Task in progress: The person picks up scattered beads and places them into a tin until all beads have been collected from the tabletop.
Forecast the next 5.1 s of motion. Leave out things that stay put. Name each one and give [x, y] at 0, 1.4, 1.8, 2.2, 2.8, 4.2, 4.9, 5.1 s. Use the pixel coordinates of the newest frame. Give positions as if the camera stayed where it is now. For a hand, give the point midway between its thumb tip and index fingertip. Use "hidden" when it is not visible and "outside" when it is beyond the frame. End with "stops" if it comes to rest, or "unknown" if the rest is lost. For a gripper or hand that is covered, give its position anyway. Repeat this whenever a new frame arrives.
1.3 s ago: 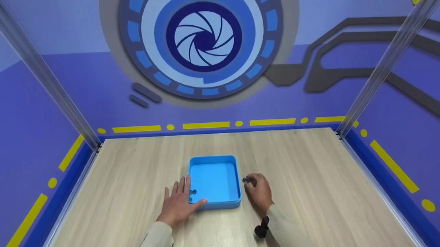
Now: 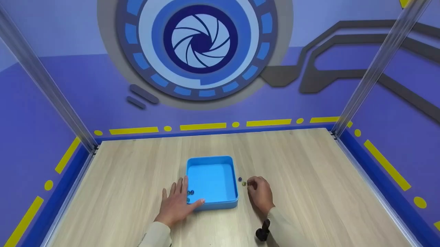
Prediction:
dark glass bead: hidden [248, 182] [247, 178] [243, 175] [243, 174] [235, 175] [230, 175] [228, 176]
right hand: [251, 187] [249, 183] [247, 181] [244, 179] [242, 177] [235, 176] [231, 175] [229, 175]

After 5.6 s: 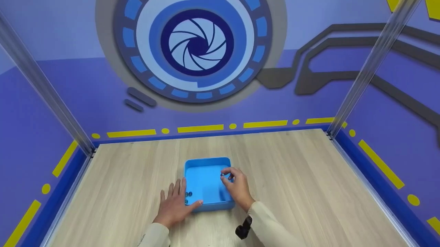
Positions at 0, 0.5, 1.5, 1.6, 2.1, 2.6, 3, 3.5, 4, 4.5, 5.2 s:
dark glass bead: [222, 174] [219, 175] [210, 191] [210, 191] [210, 191] [210, 191] [210, 191] [210, 191] hidden hidden hidden

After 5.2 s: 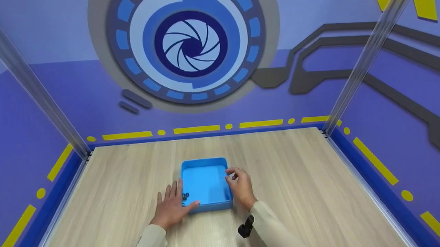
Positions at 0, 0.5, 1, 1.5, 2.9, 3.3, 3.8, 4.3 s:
right hand: [228, 176] [231, 176] [233, 176] [236, 176] [239, 179] stops

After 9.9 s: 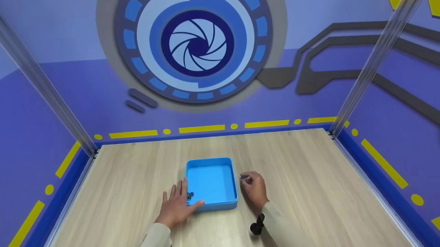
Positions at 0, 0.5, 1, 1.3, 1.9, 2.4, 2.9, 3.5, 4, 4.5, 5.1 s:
blue glass bead: [243, 178] [243, 177] [244, 176] [243, 176] [242, 176] [240, 174] [234, 174] [226, 175] [222, 178] [217, 179] [216, 177]
right hand: [244, 180] [245, 179] [245, 178] [245, 178] [243, 178] [241, 176] [235, 175] [225, 177] [222, 179] [218, 180] [217, 181]

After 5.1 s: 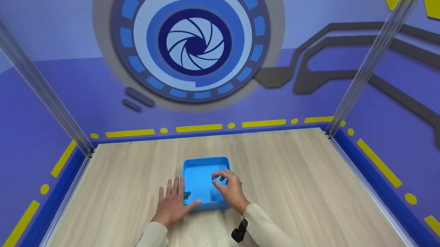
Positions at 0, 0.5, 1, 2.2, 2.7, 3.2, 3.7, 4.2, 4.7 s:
blue glass bead: [213, 178] [208, 177] [204, 178] [190, 194] stops
right hand: [214, 181] [210, 181] [207, 182] [203, 184] [206, 182] [211, 179] [217, 178] [224, 177] [230, 176]

